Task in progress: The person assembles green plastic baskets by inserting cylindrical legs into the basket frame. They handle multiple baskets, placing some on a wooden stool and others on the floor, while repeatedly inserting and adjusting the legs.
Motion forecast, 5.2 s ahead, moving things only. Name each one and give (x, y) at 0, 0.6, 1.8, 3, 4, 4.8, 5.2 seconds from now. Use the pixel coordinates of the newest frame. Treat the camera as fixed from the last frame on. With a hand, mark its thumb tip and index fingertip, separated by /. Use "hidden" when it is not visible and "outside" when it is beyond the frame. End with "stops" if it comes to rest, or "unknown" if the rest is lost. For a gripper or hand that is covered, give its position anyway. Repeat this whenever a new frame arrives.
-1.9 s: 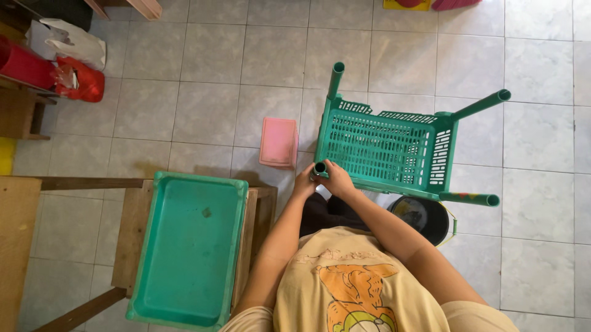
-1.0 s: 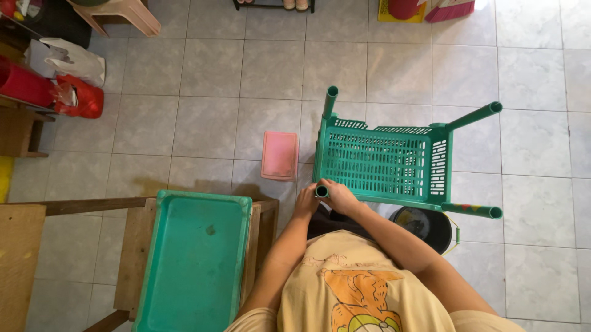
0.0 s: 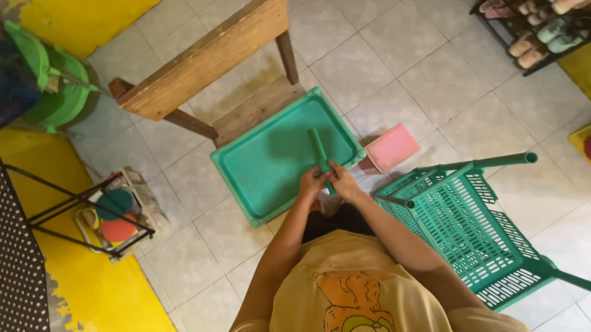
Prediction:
green tube leg: (321, 159) (304, 147) (329, 135) stops
green tube leg with stickers: (395, 200) (395, 200) (395, 200) (498, 295) (305, 155) (329, 141) (329, 141)
left hand: (330, 170)/(323, 165) (315, 167)/(313, 157) (471, 314)/(476, 306) (475, 294)/(482, 291) (313, 170)/(310, 161) (347, 182)/(348, 176) (409, 228)/(414, 219)
right hand: (327, 173)/(330, 159) (318, 168)/(313, 155) (478, 322)/(480, 321) (473, 301)/(487, 301) (316, 175)/(320, 164) (362, 191)/(359, 183) (421, 243)/(433, 238)

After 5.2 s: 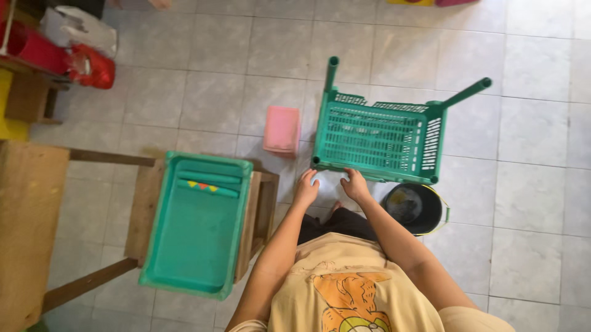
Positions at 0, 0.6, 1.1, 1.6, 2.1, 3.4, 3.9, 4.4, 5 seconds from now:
green tube leg with torn label: (331, 75) (331, 75) (298, 119) (304, 120) (304, 156) (357, 203) (355, 204) (267, 178) (194, 196)
green tube leg with fruit stickers: (466, 94) (466, 94) (427, 78) (435, 72) (390, 57) (359, 69) stops
green slotted plastic basket: (380, 138) (374, 141) (367, 147) (377, 146) (373, 143) (384, 142) stops
left hand: (318, 178)/(316, 168) (318, 182)/(319, 170) (328, 186)/(328, 174) (335, 177)/(325, 168) (352, 199)/(339, 188) (347, 209)/(351, 186) (347, 207)/(346, 184) (299, 195)/(294, 184) (223, 197)/(221, 191)
right hand: (339, 178)/(345, 165) (361, 182)/(375, 169) (363, 185)/(381, 181) (368, 178)/(370, 173) (377, 177)/(386, 172) (347, 205)/(346, 197) (347, 209)/(344, 195) (288, 194)/(287, 181) (231, 201)/(221, 191)

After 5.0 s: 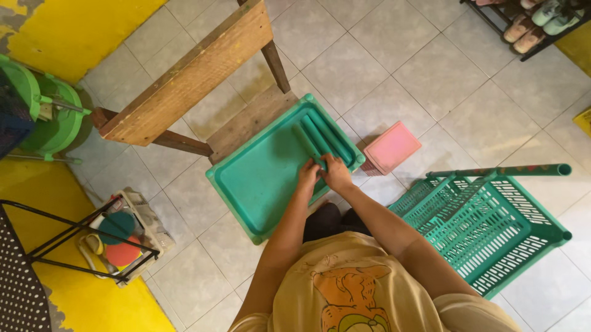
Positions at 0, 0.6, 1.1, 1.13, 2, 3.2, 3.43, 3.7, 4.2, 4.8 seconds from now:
green tube leg with fruit stickers: (534, 171) (534, 171) (536, 160) (537, 161) (425, 152) (411, 214) (403, 216) (401, 219) (413, 190) (306, 154)
green slotted plastic basket: (489, 235) (489, 235) (483, 232) (482, 232) (457, 210) (464, 233) (458, 228) stops
left hand: (320, 164)/(320, 156) (375, 188)/(377, 182) (406, 247)/(419, 242) (406, 247)/(418, 242) (434, 268)/(436, 255) (424, 227)/(426, 214) (405, 222)/(420, 210) (405, 225)/(424, 213) (408, 230)/(411, 223) (315, 171)/(310, 160)
right hand: (322, 172)/(323, 157) (395, 210)/(397, 207) (442, 267)/(437, 265) (442, 267)/(437, 265) (478, 274)/(491, 272) (426, 248)/(445, 242) (405, 229)/(422, 217) (413, 225)/(422, 216) (412, 217)/(427, 213) (318, 184)/(319, 163)

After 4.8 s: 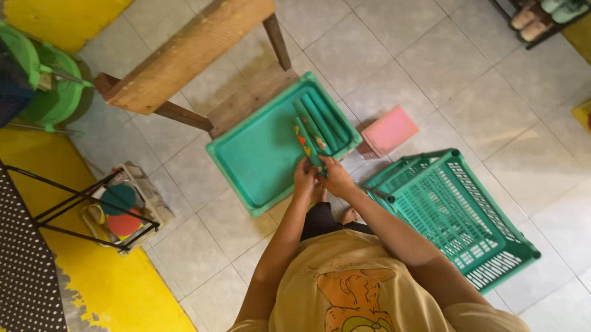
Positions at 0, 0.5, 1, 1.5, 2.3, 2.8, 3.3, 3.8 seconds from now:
green tube leg with fruit stickers: (307, 146) (301, 133) (315, 126) stops
green slotted plastic basket: (457, 221) (457, 221) (457, 221) (457, 221) (469, 222) (474, 224) (467, 211) (467, 202)
left hand: (316, 164)/(311, 152) (304, 146)/(302, 137) (356, 167)/(360, 162) (406, 200)/(405, 200) (409, 188)/(413, 192) (402, 182)/(410, 189) (436, 186)/(431, 185) (433, 240)/(430, 251)
right hand: (318, 178)/(320, 156) (308, 155)/(309, 140) (366, 178)/(367, 172) (419, 227)/(421, 222) (406, 202)/(409, 194) (430, 212)/(444, 196) (460, 289)/(473, 281) (436, 258)/(448, 262)

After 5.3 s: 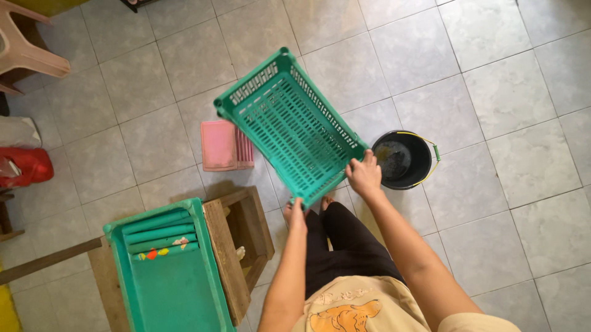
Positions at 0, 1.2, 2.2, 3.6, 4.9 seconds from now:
green slotted plastic basket: (291, 127) (296, 129) (304, 124) (287, 137) (171, 297)
left hand: (300, 197)/(297, 195) (316, 181)/(323, 179) (309, 183)/(317, 181) (292, 199)/(280, 194) outside
right hand: (347, 168)/(352, 166) (321, 211)/(323, 199) (312, 210)/(318, 196) (310, 218)/(310, 205) (197, 306)/(197, 296)

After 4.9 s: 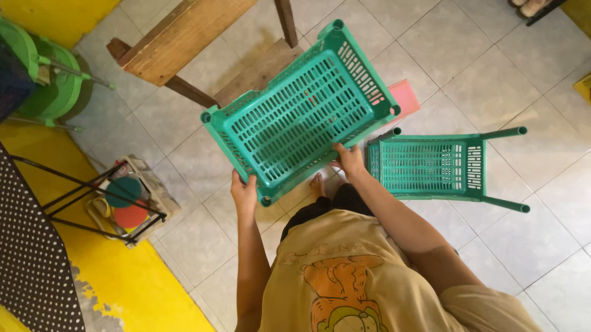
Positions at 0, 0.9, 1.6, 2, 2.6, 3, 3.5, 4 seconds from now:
green slotted plastic basket: (300, 113) (285, 112) (284, 103) stops
green basket rack base with legs: (428, 167) (428, 167) (428, 167) (428, 167) (441, 176) (437, 173) (431, 180) (424, 183)
left hand: (253, 174)/(244, 164) (238, 162)/(216, 153) (388, 196)/(392, 189) (402, 192)/(396, 198) (401, 192)/(402, 188) (384, 204)/(398, 199) (386, 213)/(392, 210) (388, 217)/(391, 213)
right hand: (335, 145)/(335, 140) (314, 133)/(315, 135) (405, 206)/(406, 204) (404, 206)/(419, 202) (392, 206)/(400, 202) (397, 204)/(404, 205) (396, 209)/(395, 213) (397, 213)/(400, 216)

